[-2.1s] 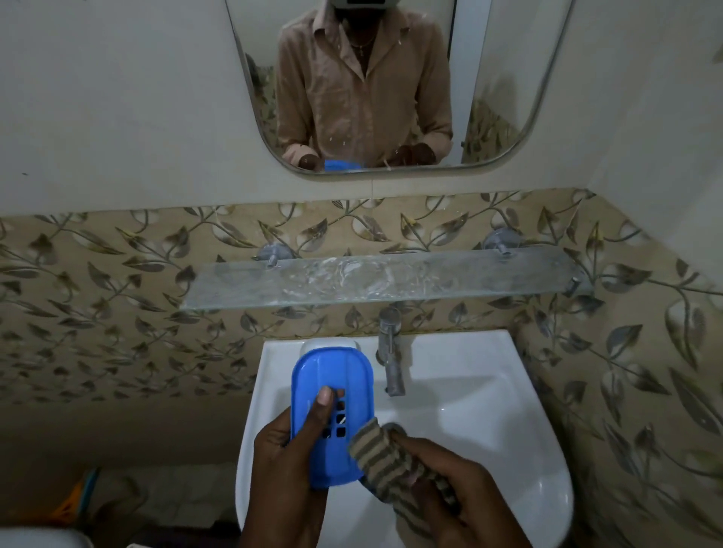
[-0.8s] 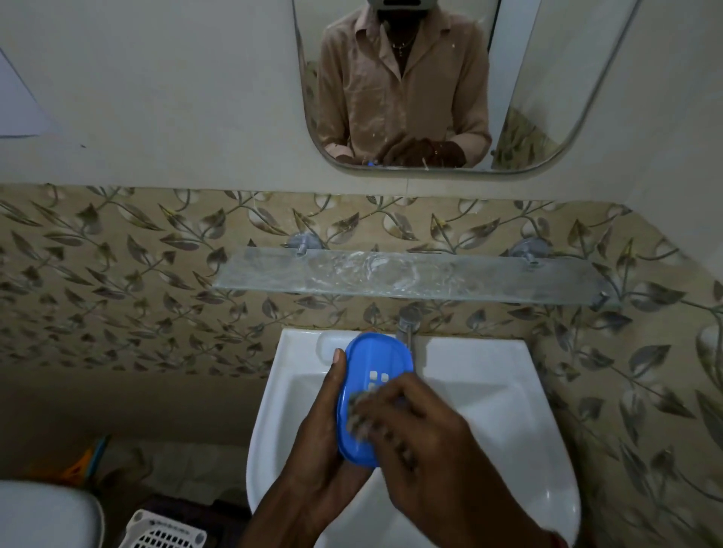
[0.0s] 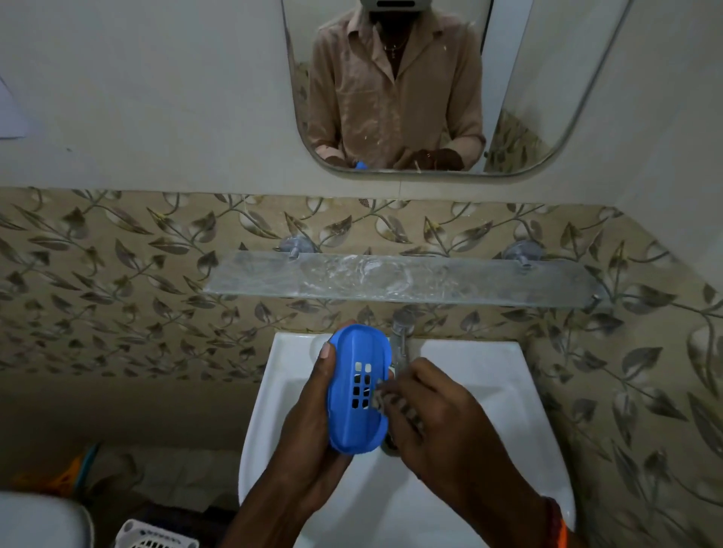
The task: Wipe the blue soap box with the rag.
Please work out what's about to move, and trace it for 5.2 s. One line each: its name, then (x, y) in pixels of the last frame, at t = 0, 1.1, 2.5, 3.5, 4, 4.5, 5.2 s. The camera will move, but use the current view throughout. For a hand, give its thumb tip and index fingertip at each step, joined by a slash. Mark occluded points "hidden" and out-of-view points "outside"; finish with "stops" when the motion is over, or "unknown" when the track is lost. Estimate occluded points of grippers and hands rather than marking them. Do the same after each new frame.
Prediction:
blue slotted soap box: (359, 389) (378, 412) (370, 387) (368, 389) (368, 390) (371, 392) (370, 380)
striped rag: (398, 409) (409, 413) (389, 443) (396, 373) (387, 445) (404, 355) (387, 437)
left hand: (328, 358)/(376, 356) (351, 375)/(393, 366) (349, 361)/(393, 369) unknown
right hand: (385, 400)/(380, 390) (412, 405)/(407, 398) (356, 436)/(374, 431) (376, 359)/(387, 360) (356, 439)/(373, 434) (405, 347)/(404, 334) (382, 434)/(370, 414)

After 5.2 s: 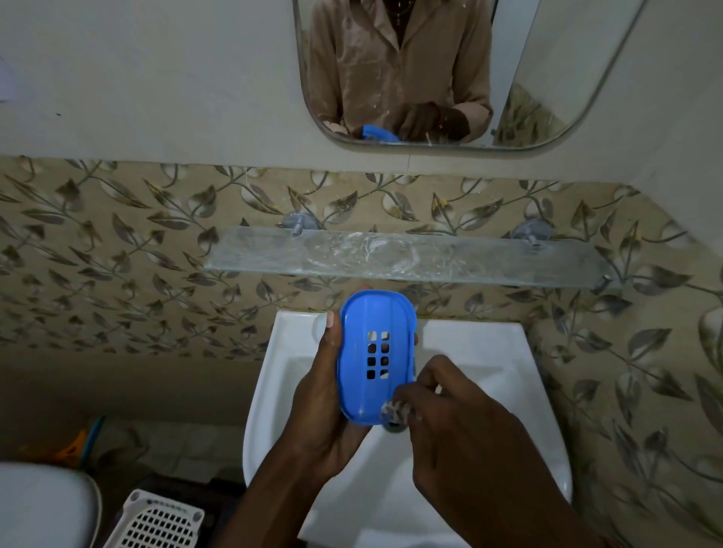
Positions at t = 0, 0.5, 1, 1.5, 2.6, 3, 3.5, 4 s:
blue slotted soap box: (377, 357) (390, 364) (379, 363) (377, 333) (386, 353) (376, 347) (373, 338) (377, 353)
striped rag: (396, 412) (395, 393) (447, 369) (386, 393) (391, 396) (391, 424) (363, 448) (385, 450)
left hand: (343, 323)/(395, 328) (365, 335)/(409, 348) (341, 328)/(387, 332) (346, 314)/(400, 332) (361, 324)/(409, 346) (356, 321)/(400, 337) (341, 306)/(383, 317) (340, 317)/(389, 327)
right hand: (391, 410)/(379, 390) (387, 399)/(383, 374) (436, 365)/(428, 351) (382, 427)/(367, 364) (385, 383)/(367, 372) (381, 364)/(378, 337) (363, 425)/(349, 399) (391, 425)/(369, 417)

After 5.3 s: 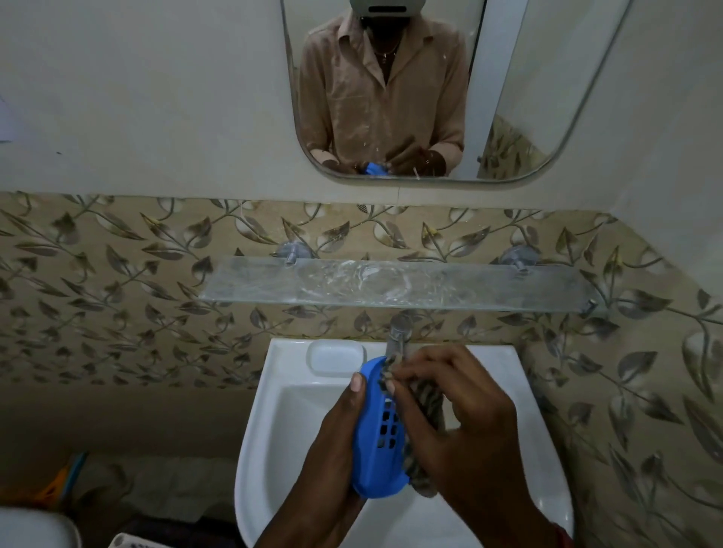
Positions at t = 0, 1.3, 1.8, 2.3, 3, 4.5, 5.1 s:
blue slotted soap box: (382, 427) (374, 425) (373, 421) (374, 428) (366, 407) (345, 382) (337, 406)
striped rag: (420, 418) (419, 479) (423, 481) (389, 475) (389, 502) (327, 484) (357, 494)
left hand: (359, 377)/(403, 377) (363, 360)/(389, 368) (337, 355)/(376, 339) (339, 358)/(387, 353) (326, 342)/(371, 340) (301, 335)/(354, 335) (299, 348)/(354, 343)
right hand: (396, 389)/(400, 375) (418, 412)/(414, 395) (409, 411)/(408, 398) (377, 473)/(373, 453) (370, 430)/(370, 422) (331, 416)/(317, 409) (358, 431)/(353, 436)

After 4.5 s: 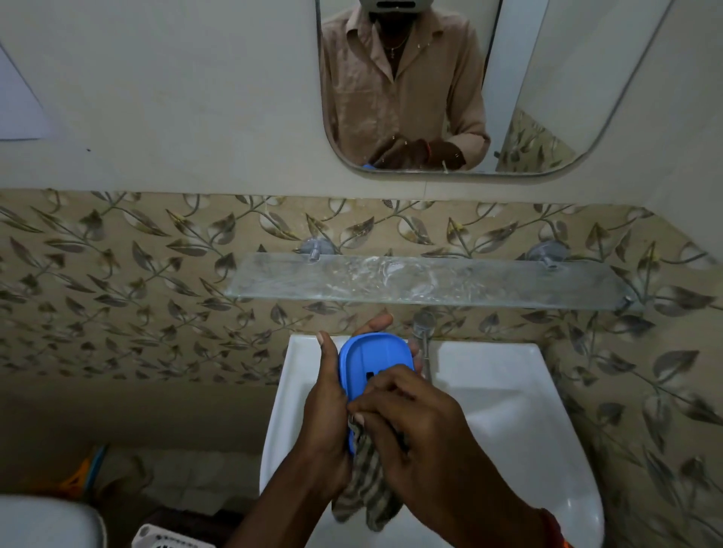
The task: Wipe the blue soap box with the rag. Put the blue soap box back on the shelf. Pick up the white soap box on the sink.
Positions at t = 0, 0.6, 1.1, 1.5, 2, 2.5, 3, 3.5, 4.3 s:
blue slotted soap box: (374, 379) (368, 402) (378, 352) (420, 287) (418, 273) stops
white soap box: (351, 350) (351, 350) (351, 350) (351, 350) (351, 350) (351, 350) (351, 350) (356, 342) (394, 410)
striped rag: (366, 480) (393, 492) (445, 483) (473, 392) (452, 362) (455, 370) (390, 458) (413, 477) (452, 387)
left hand: (331, 330)/(383, 331) (331, 343)/(384, 339) (322, 313)/(362, 292) (389, 291)/(380, 260) (412, 291)/(377, 252) (398, 292)/(378, 258) (381, 419)/(394, 430) (362, 363)/(330, 325) (426, 460)/(394, 376)
right hand: (366, 412)/(353, 405) (392, 427)/(387, 432) (408, 421)/(421, 390) (448, 315)/(466, 283) (445, 287)/(463, 266) (458, 308)/(463, 305) (389, 422)/(389, 420) (421, 435)/(415, 455) (438, 409)/(444, 390)

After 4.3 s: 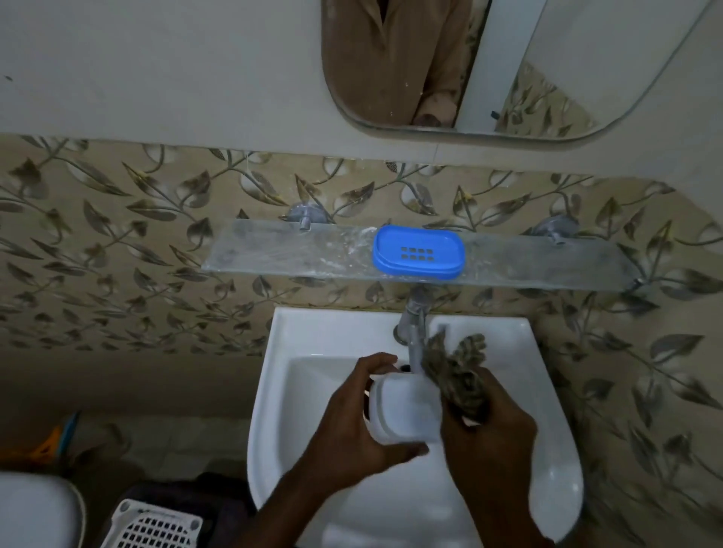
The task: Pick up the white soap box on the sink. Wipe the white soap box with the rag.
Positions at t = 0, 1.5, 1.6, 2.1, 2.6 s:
white soap box: (404, 408) (429, 440) (431, 437) (451, 463) (456, 428)
striped rag: (456, 373) (432, 398) (434, 404) (454, 422) (445, 472)
left hand: (427, 448)/(393, 360) (396, 358)/(436, 362) (402, 361)/(436, 360) (392, 370)/(476, 397) (414, 363)/(437, 353)
right hand: (441, 395)/(448, 376) (444, 433)/(414, 395) (433, 426)/(409, 390) (444, 407)/(445, 408) (448, 437)/(442, 459)

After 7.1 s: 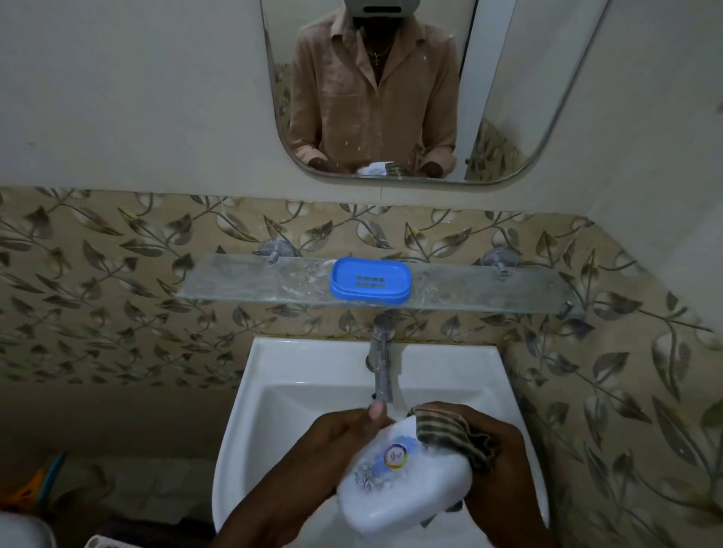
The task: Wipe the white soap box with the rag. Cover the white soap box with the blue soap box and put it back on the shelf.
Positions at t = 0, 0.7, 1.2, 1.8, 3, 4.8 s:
white soap box: (404, 477) (374, 453) (364, 442) (347, 420) (304, 384) hidden
striped rag: (454, 438) (400, 438) (391, 409) (380, 418) (419, 334) hidden
left hand: (401, 418)/(407, 433) (355, 391)/(394, 407) (357, 391)/(385, 412) (336, 382)/(353, 380) (318, 341)/(325, 362) unknown
right hand: (439, 450)/(420, 424) (389, 418)/(383, 392) (385, 384)/(381, 357) (352, 392)/(362, 386) (403, 280)/(416, 291) unknown

